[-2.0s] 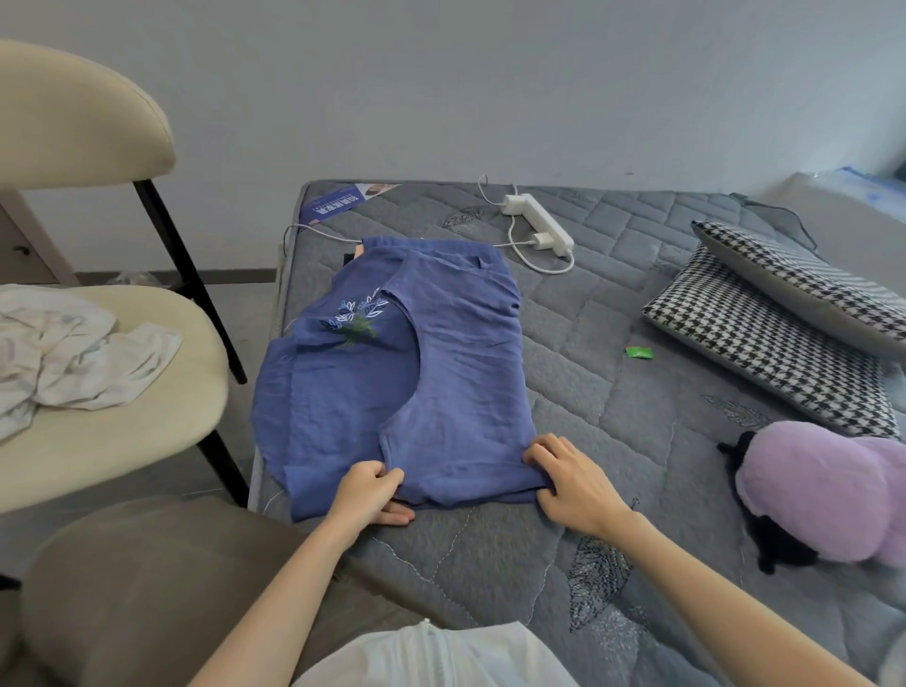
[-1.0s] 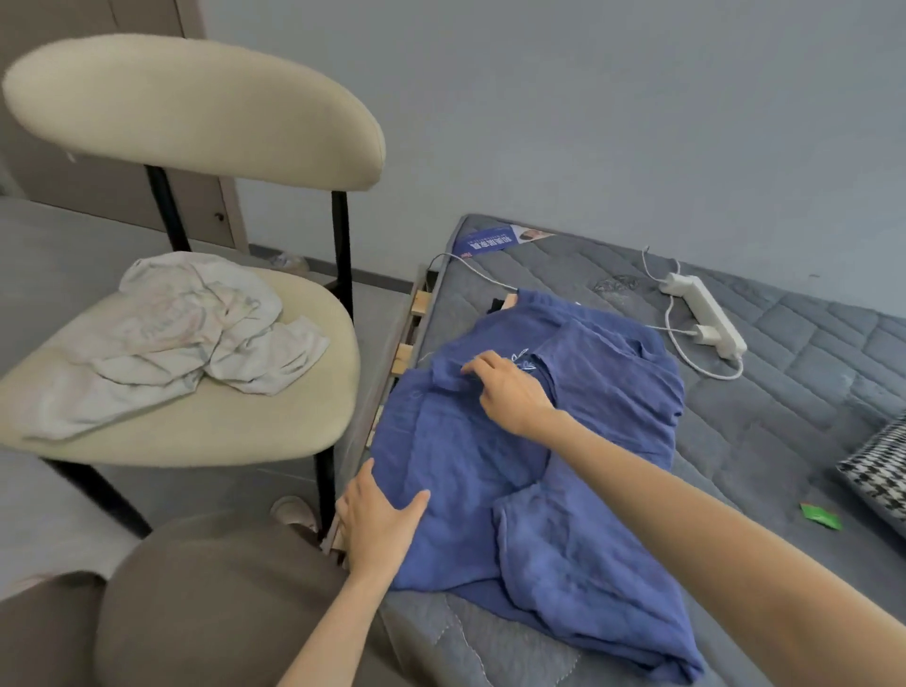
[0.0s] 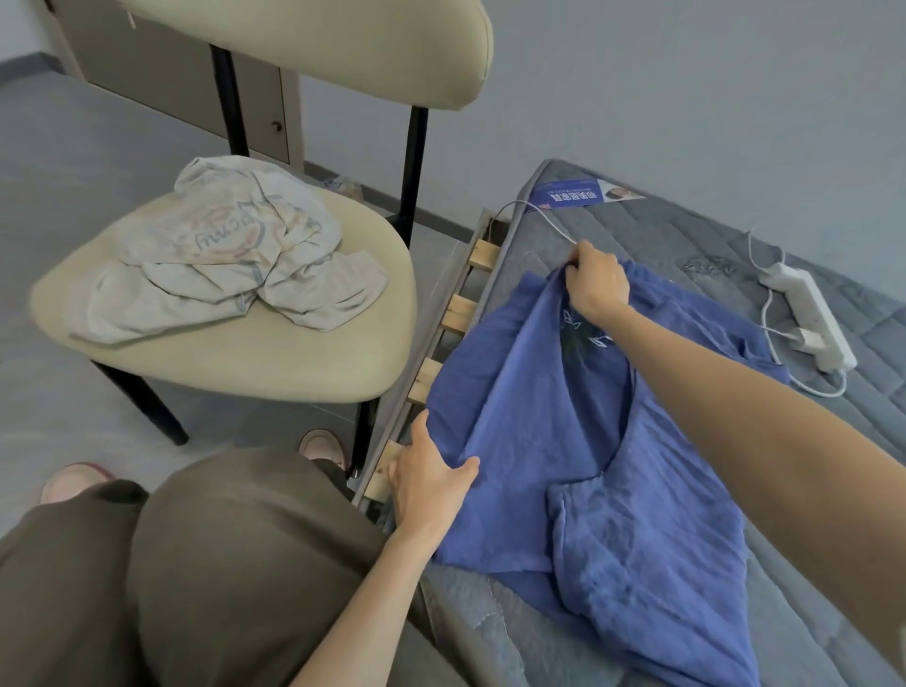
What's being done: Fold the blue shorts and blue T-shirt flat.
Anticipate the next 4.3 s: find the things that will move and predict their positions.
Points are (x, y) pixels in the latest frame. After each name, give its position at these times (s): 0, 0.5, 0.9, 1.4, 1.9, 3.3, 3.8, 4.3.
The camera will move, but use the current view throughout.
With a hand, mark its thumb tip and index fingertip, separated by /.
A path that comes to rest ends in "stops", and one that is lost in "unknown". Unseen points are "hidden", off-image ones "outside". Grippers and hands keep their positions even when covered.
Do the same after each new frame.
blue T-shirt with flower embroidery: (595, 460) (591, 459) (601, 459) (702, 484) (693, 486) (700, 491) (691, 485) (691, 496)
left hand: (475, 452)/(427, 406) (478, 453)/(439, 412) (477, 452)/(442, 404) (680, 498)/(656, 398) (769, 652)/(771, 527) (663, 595)/(669, 510) (652, 603)/(653, 511) (615, 588)/(621, 520)
right hand: (579, 263)/(578, 264) (536, 322)/(497, 297) (547, 312)/(531, 304) (729, 297)/(710, 292) (798, 405)/(783, 400) (749, 345)/(747, 314) (727, 393)/(736, 365) (744, 448)/(761, 421)

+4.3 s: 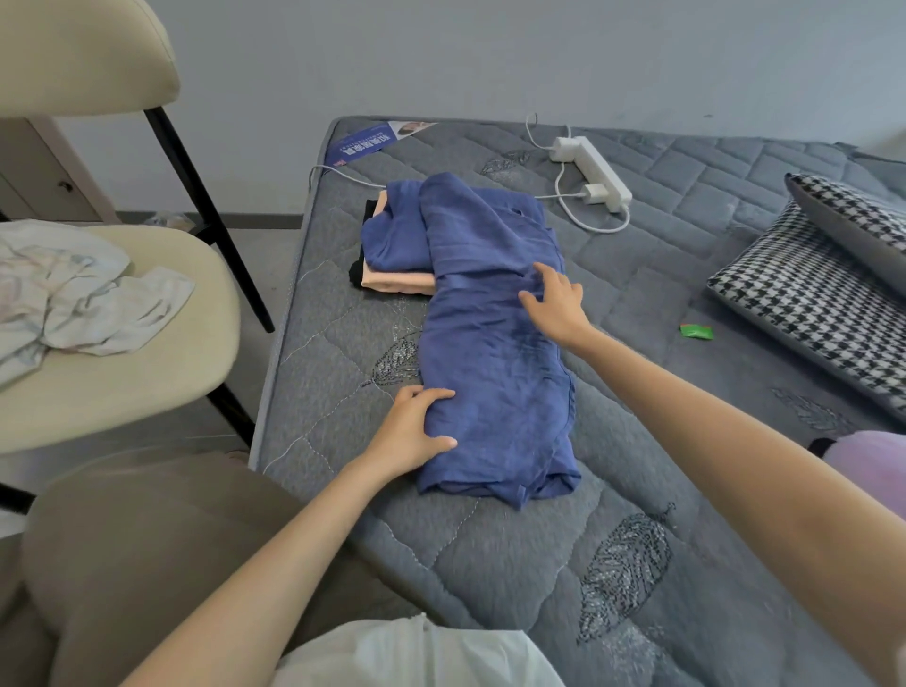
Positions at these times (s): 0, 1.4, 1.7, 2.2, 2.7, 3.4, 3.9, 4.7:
blue T-shirt with flower embroidery: (495, 347) (495, 343) (498, 344) (492, 339) (497, 345) (504, 351) (493, 410) (488, 401)
left hand: (453, 442)/(448, 390) (468, 428)/(475, 355) (466, 438)/(471, 366) (419, 419)/(456, 386) (424, 464)/(472, 423) (450, 405)/(455, 440) (449, 371)/(436, 404) (448, 526)/(470, 426)
right hand: (524, 292)/(536, 267) (534, 211)/(535, 201) (491, 253)/(491, 229) (509, 351)/(499, 322) (510, 507)/(494, 446) (574, 430)/(558, 420) (534, 390)/(532, 386) (511, 507)/(498, 430)

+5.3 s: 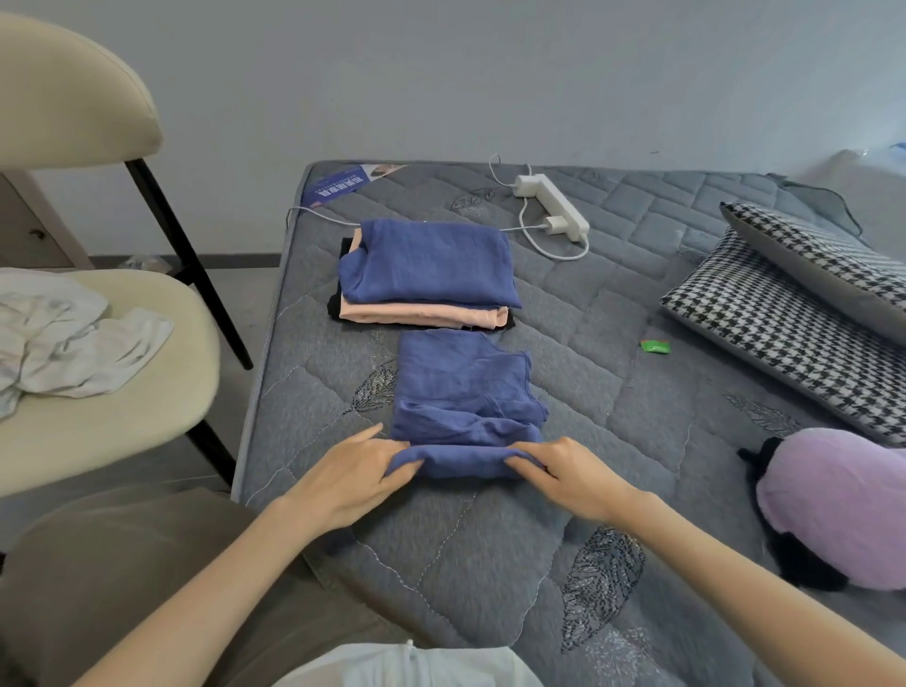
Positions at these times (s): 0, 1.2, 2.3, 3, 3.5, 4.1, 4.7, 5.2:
blue T-shirt with flower embroidery: (464, 407) (464, 452) (473, 449) (478, 431) (395, 319) (433, 292) (448, 316) (445, 330)
left hand: (420, 455)/(422, 446) (433, 382)/(427, 385) (411, 373)/(403, 371) (399, 398)/(397, 403) (304, 309)/(369, 325) (373, 206)/(378, 210) (389, 224)/(376, 196) (421, 253)/(408, 223)
right hand: (509, 458)/(504, 467) (478, 398)/(508, 399) (433, 358)/(450, 339) (438, 344)/(443, 345) (401, 202)/(390, 214) (477, 185)/(474, 198) (486, 235)/(501, 229) (443, 251)/(442, 228)

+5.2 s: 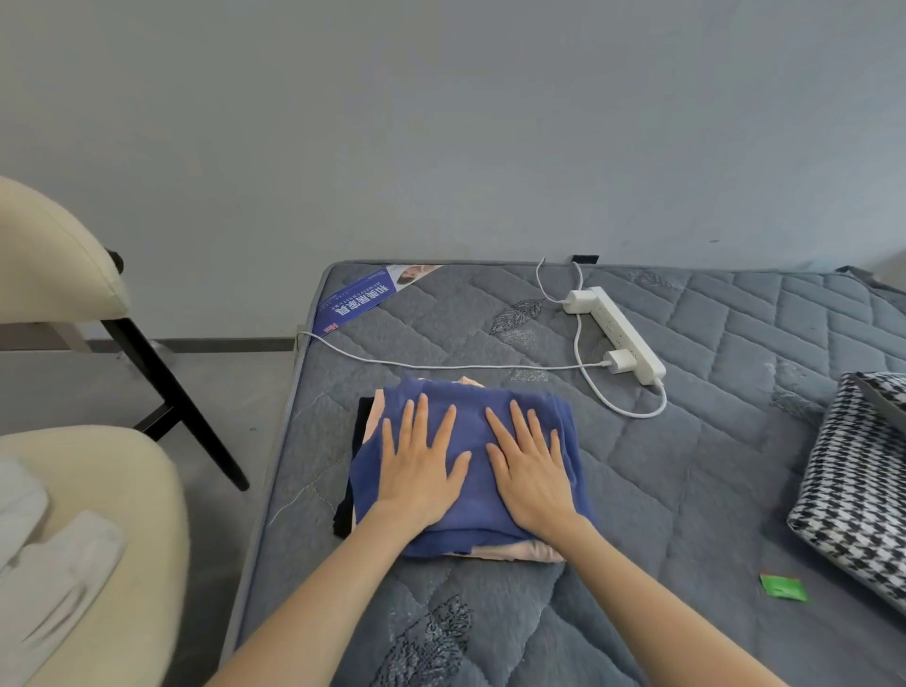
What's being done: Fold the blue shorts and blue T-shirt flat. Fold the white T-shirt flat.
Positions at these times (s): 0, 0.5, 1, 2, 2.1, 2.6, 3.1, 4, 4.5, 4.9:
blue T-shirt with flower embroidery: (477, 470) (470, 466) (473, 420) (473, 420) (473, 420) (473, 420) (473, 420) (473, 420) hidden hidden
white printed T-shirt: (35, 567) (35, 567) (35, 567) outside outside outside outside outside hidden hidden
left hand: (463, 446)/(446, 398) (438, 452)/(429, 414) (285, 415)/(285, 370) outside outside outside outside outside unknown
right hand: (491, 443)/(491, 405) (497, 439)/(501, 409) (384, 393)/(369, 368) outside outside outside/(47, 675) outside outside unknown

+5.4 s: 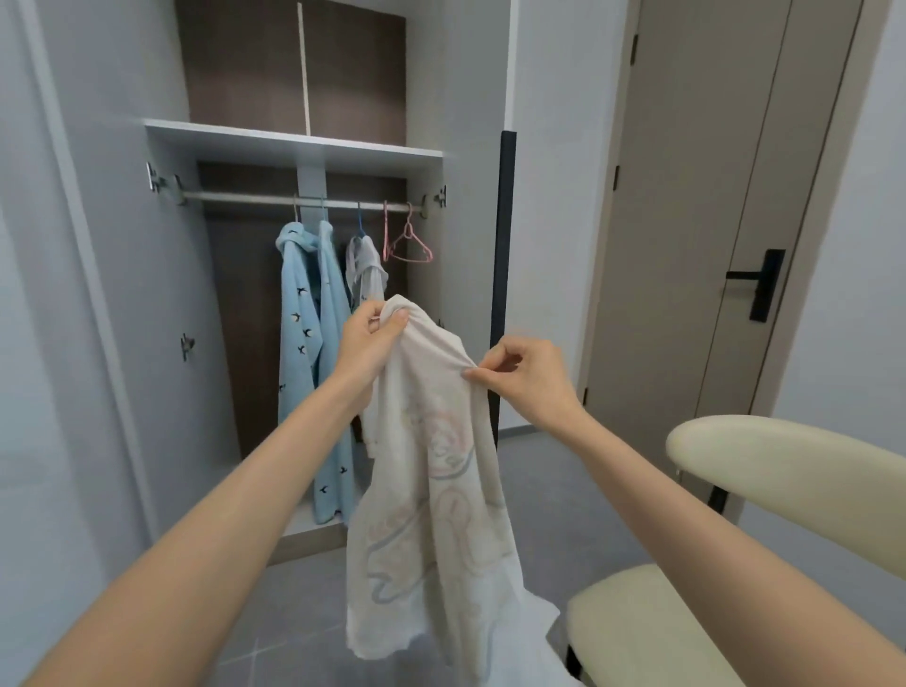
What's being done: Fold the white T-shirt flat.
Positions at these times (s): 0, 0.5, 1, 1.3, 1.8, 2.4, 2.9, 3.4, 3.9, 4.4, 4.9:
white printed T-shirt: (432, 496) (411, 583) (431, 594) (385, 589) (395, 593) (460, 582) (437, 613) (430, 592) (490, 581) (473, 619) (435, 578)
left hand: (407, 308)/(406, 312) (435, 421)/(446, 417) (368, 414)/(376, 410) (381, 420)/(390, 415) (394, 424)/(409, 423) (350, 449)/(366, 447) (425, 433)/(430, 454) (417, 384)/(424, 379) (462, 480)/(460, 493) (458, 419)/(460, 436) (448, 383)/(454, 385)
right hand: (461, 375)/(483, 380) (458, 515)/(451, 475) (469, 508)/(485, 525) (459, 595)/(445, 600) (423, 563)/(428, 530) (496, 423)/(488, 439) (493, 461)/(497, 445) (438, 538)/(463, 564) (516, 402)/(512, 427) (492, 471)/(482, 457) (488, 509)/(482, 511)

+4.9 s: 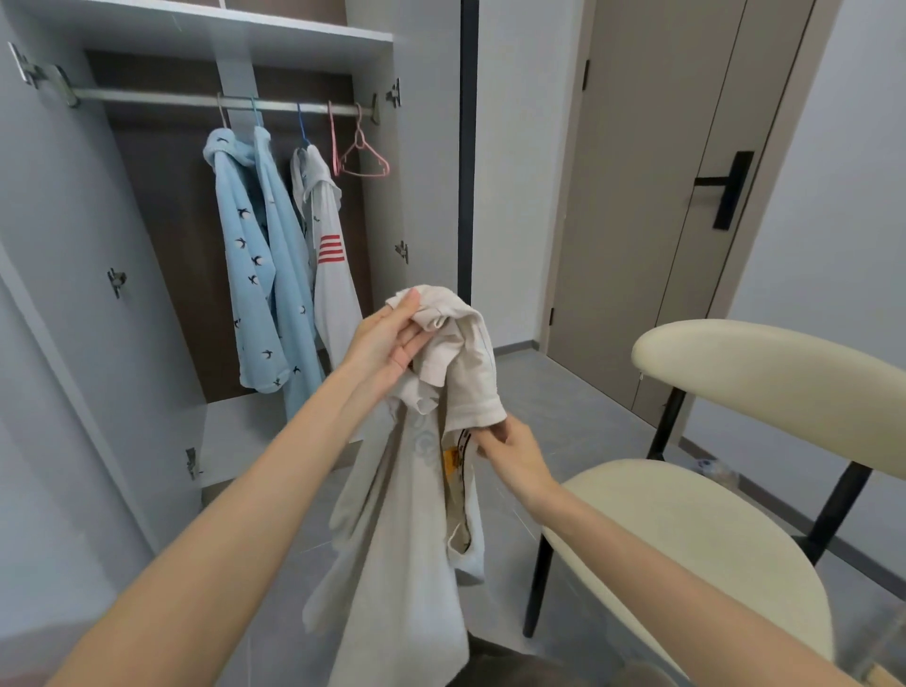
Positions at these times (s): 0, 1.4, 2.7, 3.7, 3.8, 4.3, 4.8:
white printed T-shirt: (418, 489) (473, 510) (407, 487) (375, 442) (388, 423) (611, 326) outside
left hand: (417, 295)/(424, 297) (456, 355)/(466, 358) (362, 283)/(371, 308) (233, 261)/(237, 283) (223, 212)/(236, 237) outside/(422, 64) outside
right hand: (466, 421)/(461, 423) (469, 350)/(478, 373) (495, 438)/(502, 447) (477, 239)/(493, 239) (496, 192)/(508, 194) outside unknown

